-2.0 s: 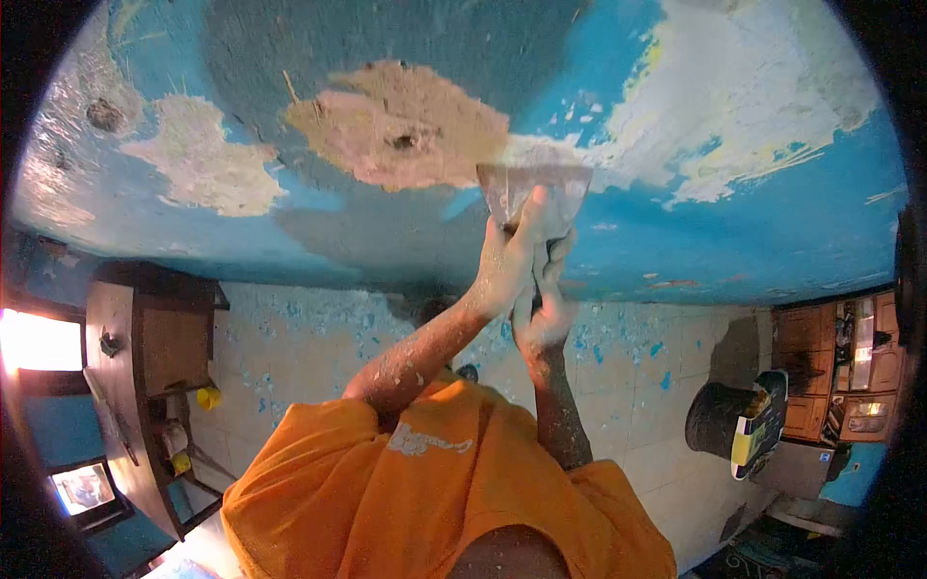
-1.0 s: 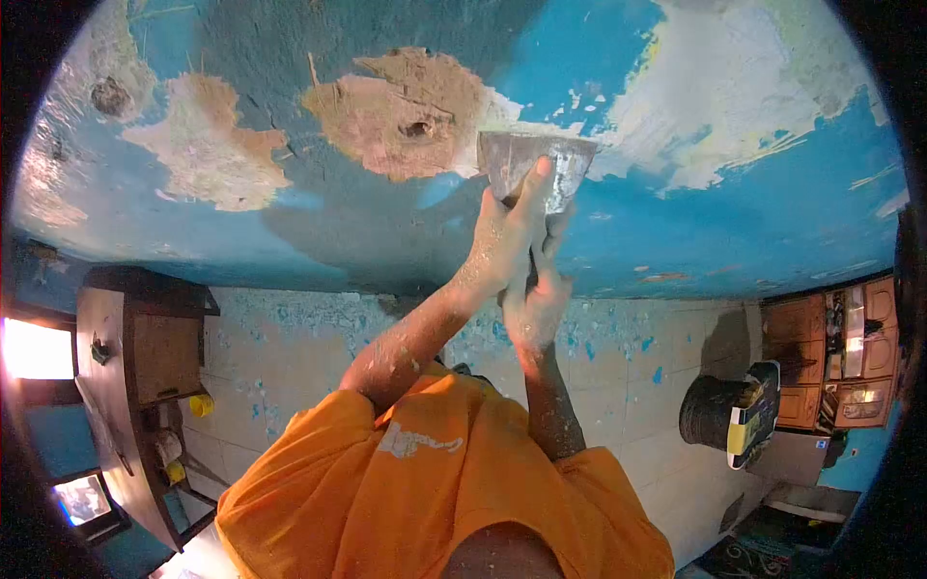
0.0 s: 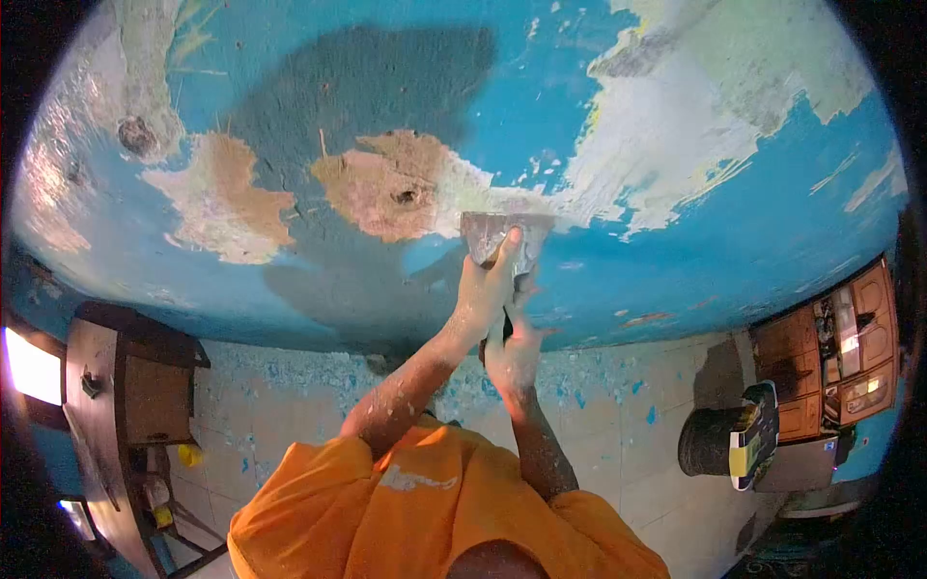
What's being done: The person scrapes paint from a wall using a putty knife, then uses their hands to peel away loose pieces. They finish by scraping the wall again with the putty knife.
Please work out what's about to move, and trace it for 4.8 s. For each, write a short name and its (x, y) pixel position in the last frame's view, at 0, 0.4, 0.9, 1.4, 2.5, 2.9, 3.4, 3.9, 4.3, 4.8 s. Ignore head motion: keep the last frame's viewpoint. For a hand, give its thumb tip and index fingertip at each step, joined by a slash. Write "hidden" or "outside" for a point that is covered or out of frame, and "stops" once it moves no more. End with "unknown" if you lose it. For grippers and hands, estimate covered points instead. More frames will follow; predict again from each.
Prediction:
wide metal putty knife: (507, 253) (508, 268) (572, 271) (500, 326) (232, 222) (224, 176) (250, 246) (284, 201) (265, 239) (279, 240)
left hand: (514, 227)/(525, 248) (516, 243)/(526, 259) (602, 281)/(593, 271) (495, 294)/(544, 293) (209, 192)/(243, 201) (200, 160)/(225, 152) (250, 216)/(272, 202) (268, 178)/(296, 193) (257, 210)/(282, 216) (276, 217)/(300, 220)
right hand: (492, 311)/(502, 289) (506, 332)/(525, 289) (562, 366)/(593, 323) (482, 423)/(508, 385) (245, 298)/(254, 266) (237, 278)/(250, 247) (268, 314)/(273, 282) (281, 295)/(297, 263) (279, 314)/(288, 279) (261, 317)/(276, 282)

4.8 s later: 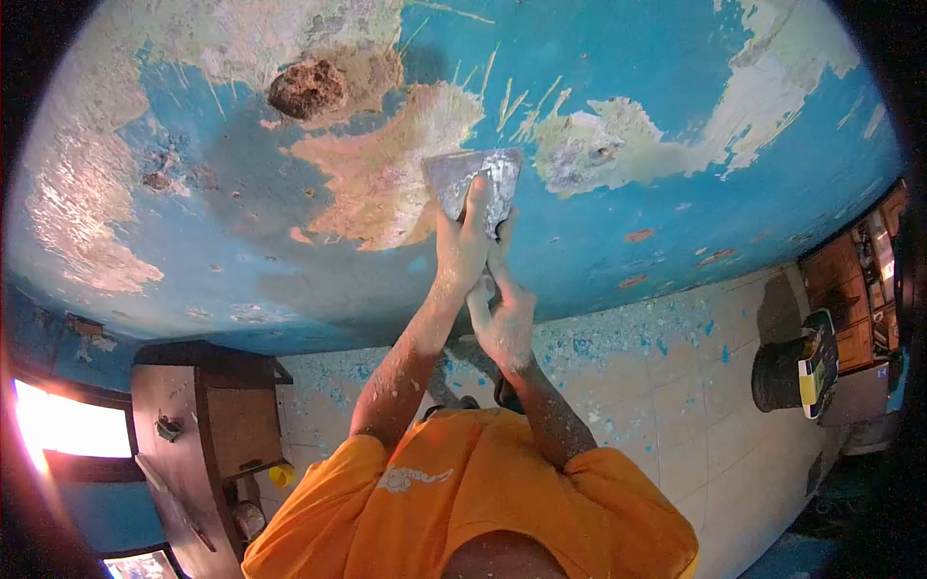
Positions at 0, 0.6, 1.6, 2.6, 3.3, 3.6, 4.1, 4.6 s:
wide metal putty knife: (479, 203) (478, 199) (490, 220) (458, 200) (452, 212) (439, 211) (472, 161) (461, 220)
left hand: (480, 179)/(487, 183) (478, 173)/(467, 169) (490, 195)/(503, 205) (453, 183)/(455, 186) (442, 181)/(450, 192) (439, 177)/(451, 186) (474, 149)/(470, 161) (478, 186)/(478, 193)
right hand: (472, 283)/(481, 245) (470, 261)/(476, 231) (487, 287)/(491, 264) (467, 274)/(469, 247) (459, 280)/(461, 255) (456, 279)/(457, 253) (466, 254)/(468, 229) (470, 275)/(475, 255)

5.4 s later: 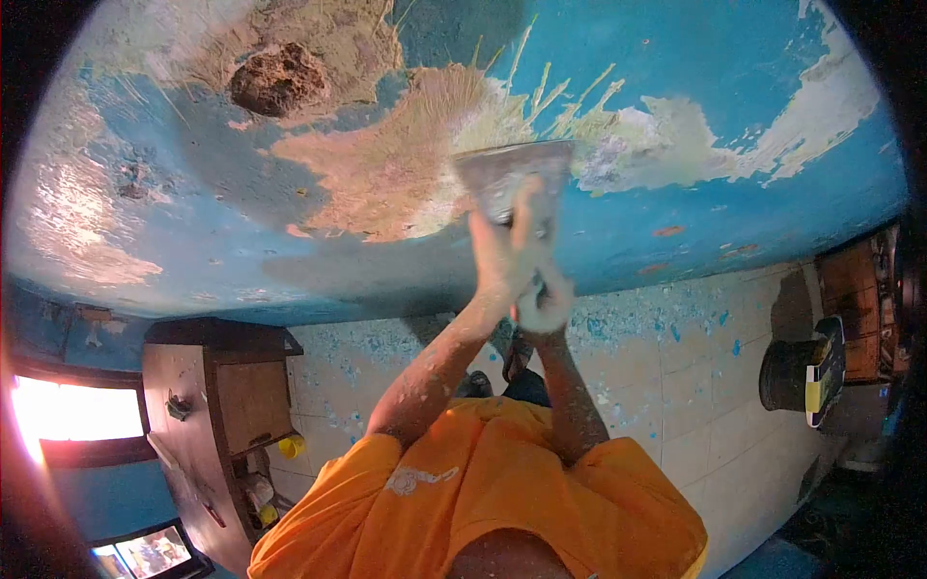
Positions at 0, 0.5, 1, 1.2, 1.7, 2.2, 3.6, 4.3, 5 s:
wide metal putty knife: (519, 203) (521, 199) (541, 184) (536, 209) (549, 146) (514, 197) (441, 152) (417, 190) (419, 183)
left hand: (530, 184)/(524, 182) (532, 181)/(537, 187) (540, 158)/(562, 192) (535, 175)/(562, 210) (541, 149)/(566, 181) (511, 167)/(547, 197) (398, 131)/(477, 171) (382, 160)/(457, 199) (397, 169)/(443, 184)
right hand: (512, 274)/(512, 255) (510, 269)/(515, 236) (533, 262)/(548, 228) (535, 283)/(548, 247) (540, 259)/(553, 225) (520, 279)/(525, 251) (460, 266)/(474, 219) (446, 281)/(455, 257) (435, 281)/(438, 228)

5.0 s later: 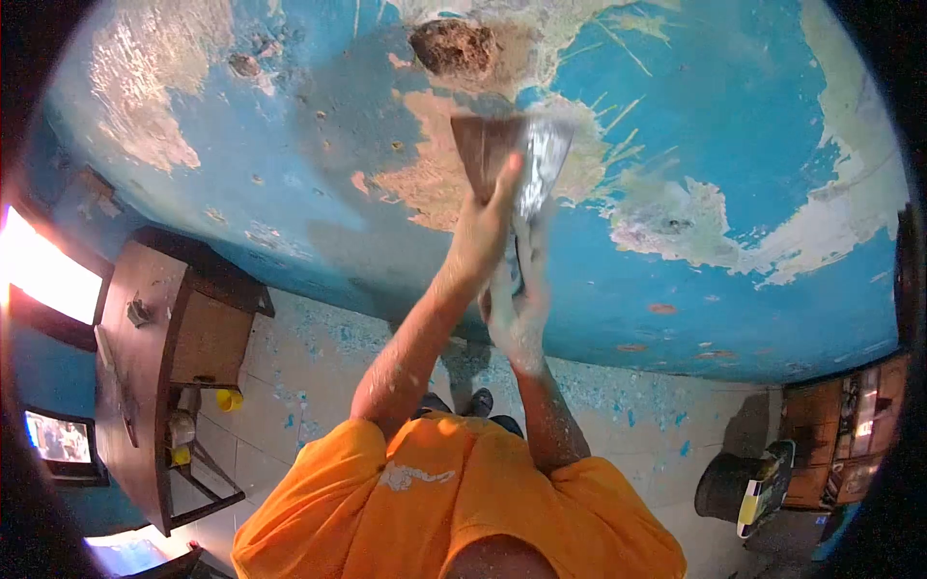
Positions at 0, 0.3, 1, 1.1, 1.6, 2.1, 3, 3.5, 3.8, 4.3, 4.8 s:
wide metal putty knife: (511, 177) (492, 182) (452, 199) (461, 199) (484, 194) (476, 201) (479, 173) (483, 190) (487, 189) (495, 191) (507, 190)
left hand: (506, 157)/(522, 187) (470, 227)/(467, 239) (397, 239)/(402, 240) (412, 230)/(417, 237) (440, 235)/(438, 240) (429, 238)/(429, 246) (411, 206)/(407, 230) (425, 211)/(418, 241) (430, 215)/(422, 244) (439, 213)/(433, 240) (448, 218)/(441, 243)
right hand: (494, 258)/(508, 219) (471, 257)/(510, 216) (468, 181)/(461, 180) (480, 180)/(472, 180) (493, 167)/(472, 171) (459, 187)/(433, 210) (440, 172)/(428, 179) (456, 184)/(439, 192) (460, 181)/(441, 192) (469, 184)/(454, 197) (477, 184)/(461, 196)

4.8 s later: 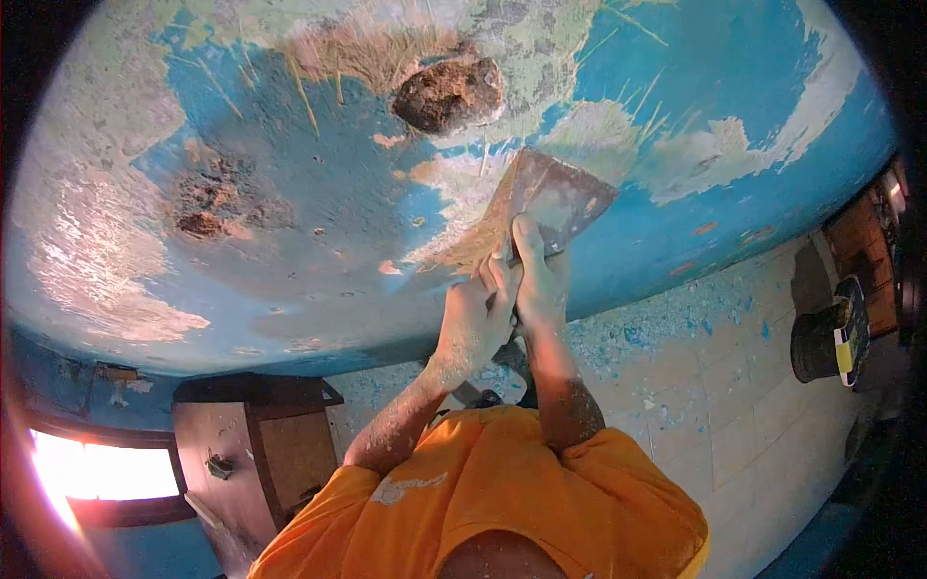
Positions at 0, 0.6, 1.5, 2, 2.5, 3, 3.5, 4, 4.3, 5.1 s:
wide metal putty knife: (552, 214) (551, 217) (564, 209) (572, 212) (584, 206) (567, 215) (576, 180) (583, 200) (582, 177) (592, 184)
left hand: (508, 271)/(509, 295) (510, 260)/(514, 289) (522, 271)/(524, 293) (535, 268)/(538, 288) (558, 270)/(560, 264) (565, 262)/(567, 296) (583, 248)/(571, 292) (584, 256)/(577, 297) (585, 253)/(586, 272) (585, 257)/(582, 275)
right hand: (522, 224)/(510, 243) (522, 218)/(508, 240) (534, 219)/(524, 233) (548, 214)/(536, 234) (570, 212)/(562, 223) (564, 202)/(544, 203) (572, 187)/(556, 184) (576, 189)/(558, 208) (584, 164)/(570, 177) (579, 181)/(567, 191)

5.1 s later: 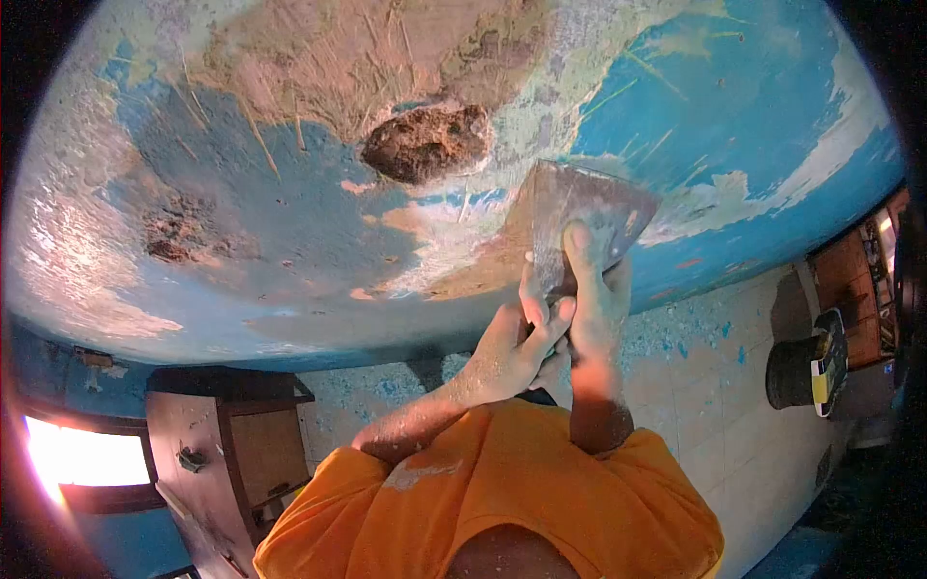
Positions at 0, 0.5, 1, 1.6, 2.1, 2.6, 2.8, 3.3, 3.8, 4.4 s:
wide metal putty knife: (579, 236) (580, 245) (580, 239) (583, 242) (586, 239) (586, 246) (589, 230) (603, 221) (599, 243) (605, 252)
left hand: (563, 311)/(557, 326) (567, 309)/(554, 349) (564, 310)/(556, 328) (572, 311)/(563, 326) (577, 308)/(566, 323) (570, 312)/(565, 328) (572, 314)/(561, 324) (581, 292)/(561, 329) (586, 301)/(572, 342) (592, 305)/(575, 343)
right hand: (565, 234)/(551, 241) (574, 234)/(569, 241) (571, 238)/(555, 243) (580, 230)/(566, 249) (583, 230)/(567, 244) (582, 236)/(570, 241) (593, 221)/(581, 224) (600, 216)/(584, 214) (602, 225)/(586, 241) (607, 233)/(592, 235)

